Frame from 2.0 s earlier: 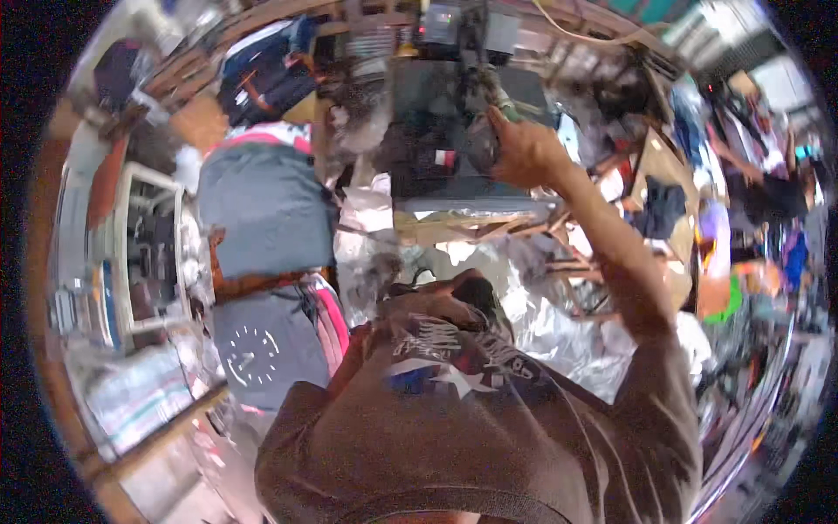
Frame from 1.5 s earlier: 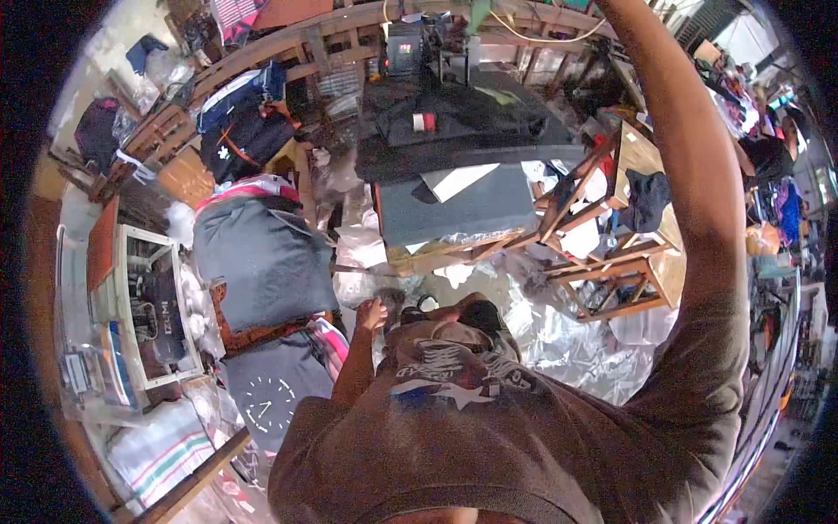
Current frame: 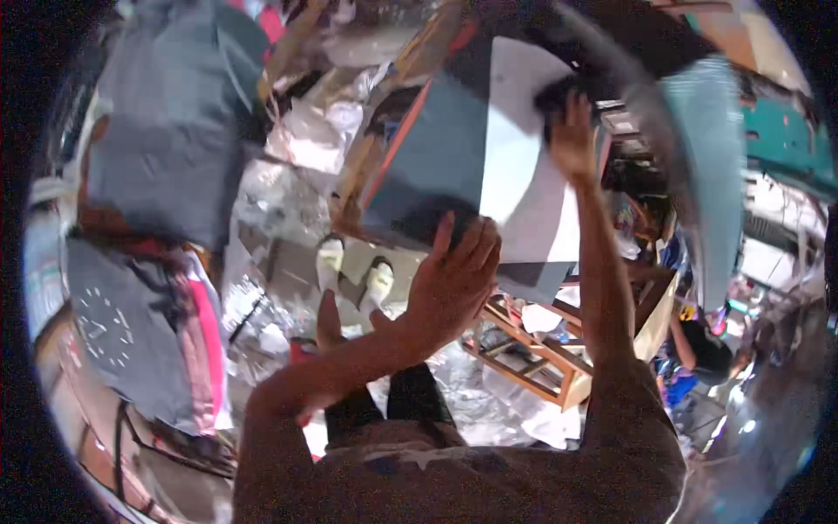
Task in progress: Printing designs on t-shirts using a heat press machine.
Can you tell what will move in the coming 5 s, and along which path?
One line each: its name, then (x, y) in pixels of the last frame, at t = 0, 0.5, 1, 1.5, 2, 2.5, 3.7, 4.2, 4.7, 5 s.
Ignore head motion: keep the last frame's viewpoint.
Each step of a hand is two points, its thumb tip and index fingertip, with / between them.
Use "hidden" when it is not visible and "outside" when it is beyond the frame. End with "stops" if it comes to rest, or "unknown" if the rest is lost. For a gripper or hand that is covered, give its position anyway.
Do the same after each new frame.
black wiping cloth: (563, 105) (470, 101) (540, 130) (582, 202) (674, 335) (654, 358) stops
white protective sheet: (530, 157) (530, 157) (530, 157) (530, 157) (530, 157) (530, 157) (528, 225) (634, 203) (619, 276) (661, 308)
left hand: (491, 287)/(494, 239) (489, 288)/(488, 245) (480, 289)/(487, 243) (472, 277)/(473, 237) (437, 274)/(443, 232) (427, 186)/(421, 128) (457, 203)/(458, 134) (376, 196)/(351, 131) (296, 172)/(288, 167) (307, 177)/(298, 164)
right hand: (552, 128)/(564, 105) (500, 110)/(504, 78) (537, 145)/(545, 125) (546, 220)/(554, 204) (654, 337)/(658, 326) (462, 257)/(497, 208) (584, 162)/(591, 159) (683, 249)/(677, 248) (661, 330)/(661, 331) (624, 324)/(621, 310)

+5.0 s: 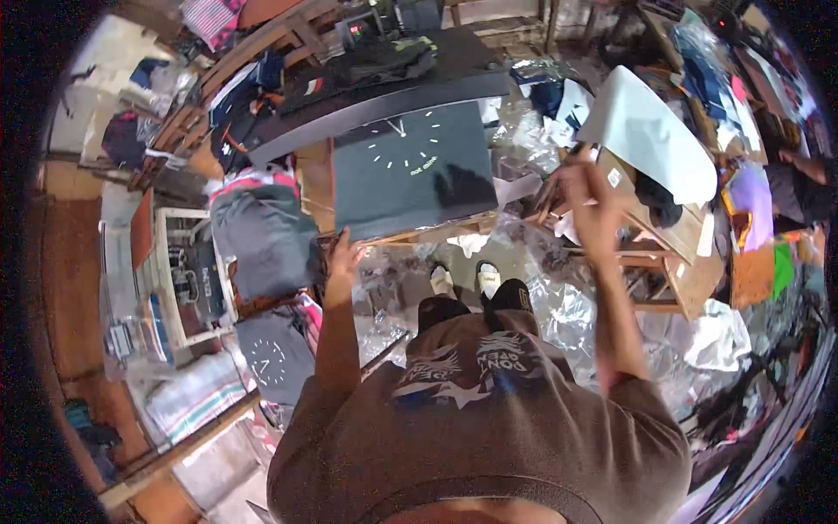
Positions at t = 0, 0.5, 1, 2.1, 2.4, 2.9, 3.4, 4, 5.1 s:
gray shirt with clock print: (411, 164) (395, 189) (253, 362) (288, 358) stops
gray shirt with clock print: (264, 238) (264, 238) (264, 238) (264, 238) (264, 238) (269, 242) (268, 239) (209, 254) (356, 277)
left hand: (348, 229)/(346, 226) (346, 269)/(348, 260) (228, 412)/(229, 396) (360, 406)/(367, 410) (349, 409)/(358, 411) (327, 395)/(336, 397) (311, 377)/(318, 377) (187, 303)/(178, 306) (277, 319)/(276, 304)
right hand: (584, 172)/(584, 163) (529, 185)/(525, 186) (224, 196)/(225, 196) (307, 285)/(307, 276) (315, 270)/(311, 264) (327, 269)/(317, 264) (287, 254)/(292, 249) (135, 265)/(140, 264) (359, 295)/(377, 270)

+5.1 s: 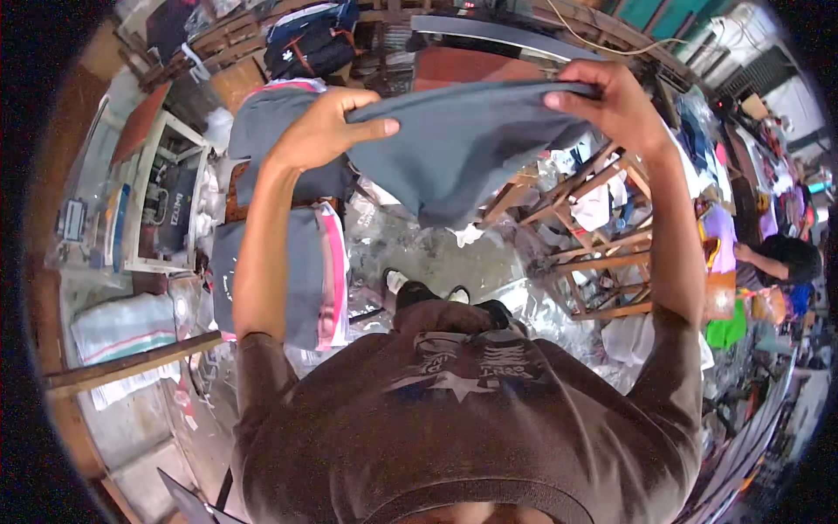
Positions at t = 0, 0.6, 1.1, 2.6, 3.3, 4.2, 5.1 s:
gray shirt with clock print: (465, 144) (543, 202) (495, 154) (481, 101) (478, 116) (477, 114) (436, 128)
left hand: (395, 130)/(386, 127) (335, 149)/(319, 144) (417, 44)/(386, 51) (398, 139)/(402, 132) (451, 80)/(445, 70) (449, 109)/(441, 79) (444, 183)/(439, 168)
right hand: (550, 100)/(561, 95) (694, 290)/(708, 262) (591, 86)/(596, 81) (529, 153)/(530, 149) (523, 114)/(532, 99) (510, 129)/(519, 108) (661, 185)/(666, 164)

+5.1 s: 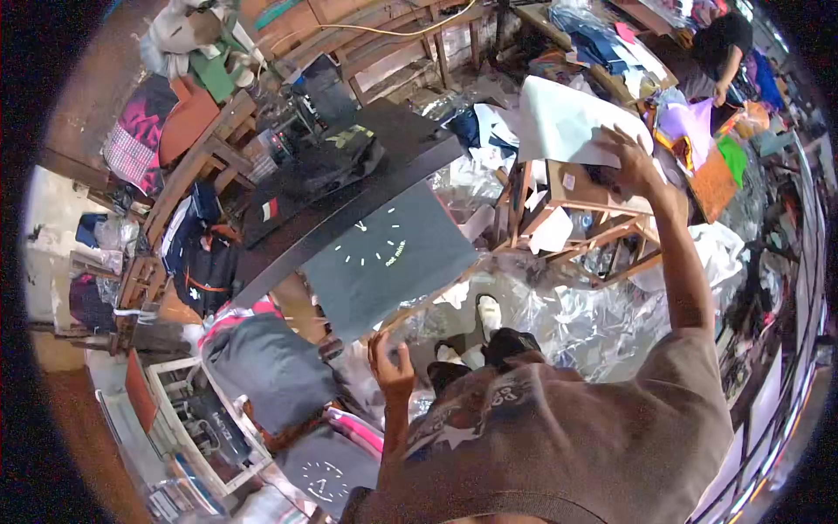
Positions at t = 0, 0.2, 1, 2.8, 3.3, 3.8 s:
heat press upper platen with lever: (338, 183) (338, 183) (338, 183) (338, 183) (355, 181) (349, 187)
white protective sheet: (576, 124) (570, 115) (410, 226) (371, 257) stops
left hand: (403, 343)/(388, 331) (433, 303)/(419, 291) (364, 246)/(381, 232) (391, 271)/(364, 257) (393, 263)/(361, 250) (348, 322)/(326, 325)
right hand: (606, 167)/(598, 137) (605, 142)/(599, 133) (429, 257)/(412, 251) (356, 307)/(337, 284) (155, 17)/outside (158, 23)/outside

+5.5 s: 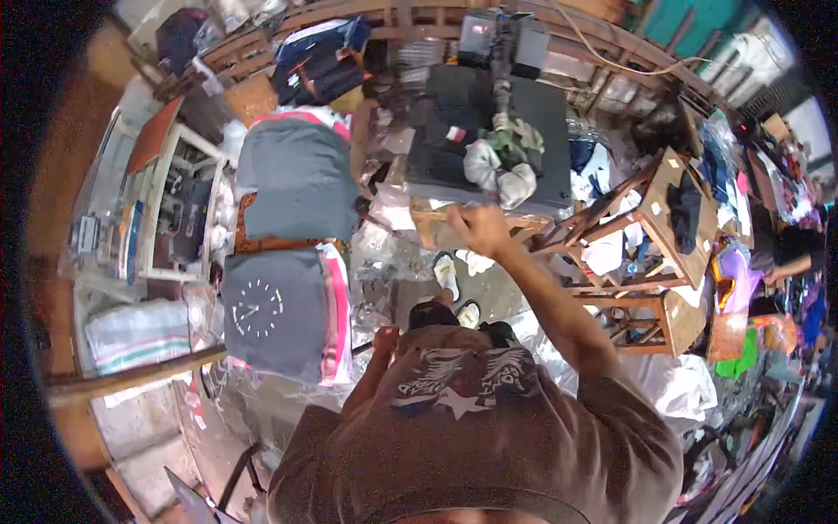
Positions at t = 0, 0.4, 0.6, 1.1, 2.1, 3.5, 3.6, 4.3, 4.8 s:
left hand: (396, 328)/(394, 330) (402, 319)/(399, 323) (391, 309)/(392, 310) (355, 226)/(342, 215) (357, 220)/(347, 221) (294, 193)/(304, 195) (289, 192)/(300, 193) (352, 221)/(349, 219) (303, 226)/(305, 229)
right hand: (454, 205)/(466, 217) (526, 350)/(529, 349) (532, 341)/(531, 341) (528, 316)/(522, 318) (535, 268)/(530, 273) (539, 268)/(525, 268) (540, 272)/(526, 271) (531, 263)/(520, 267) (528, 279)/(523, 283)

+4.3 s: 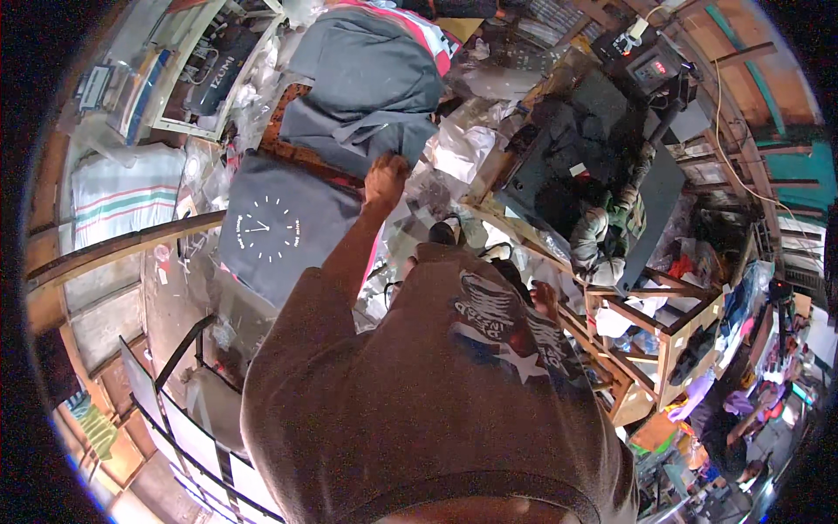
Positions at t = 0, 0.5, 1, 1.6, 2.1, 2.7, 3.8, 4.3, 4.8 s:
heat press upper platen with lever: (596, 190) (596, 190) (596, 190) (596, 190) (602, 180) (626, 200) (674, 173) stops
black wiping cloth: (695, 354) (695, 354) (695, 354) (695, 354) (695, 354) hidden (698, 353) (631, 198) (612, 108)
left hand: (404, 171)/(402, 167) (345, 148)/(345, 150) (403, 158)/(404, 157) (410, 245)/(412, 242) (416, 226)/(416, 226) (409, 215)/(409, 220) (422, 244)/(421, 246) (430, 251)/(433, 255) (407, 325)/(409, 329)
right hand: (549, 285)/(538, 284) (536, 291)/(530, 292) (540, 288)/(530, 288) (582, 243)/(594, 222) (577, 237)/(612, 206) (672, 244)/(700, 187) (684, 361)/(692, 356) (608, 218)/(621, 204) (586, 160)/(589, 145)

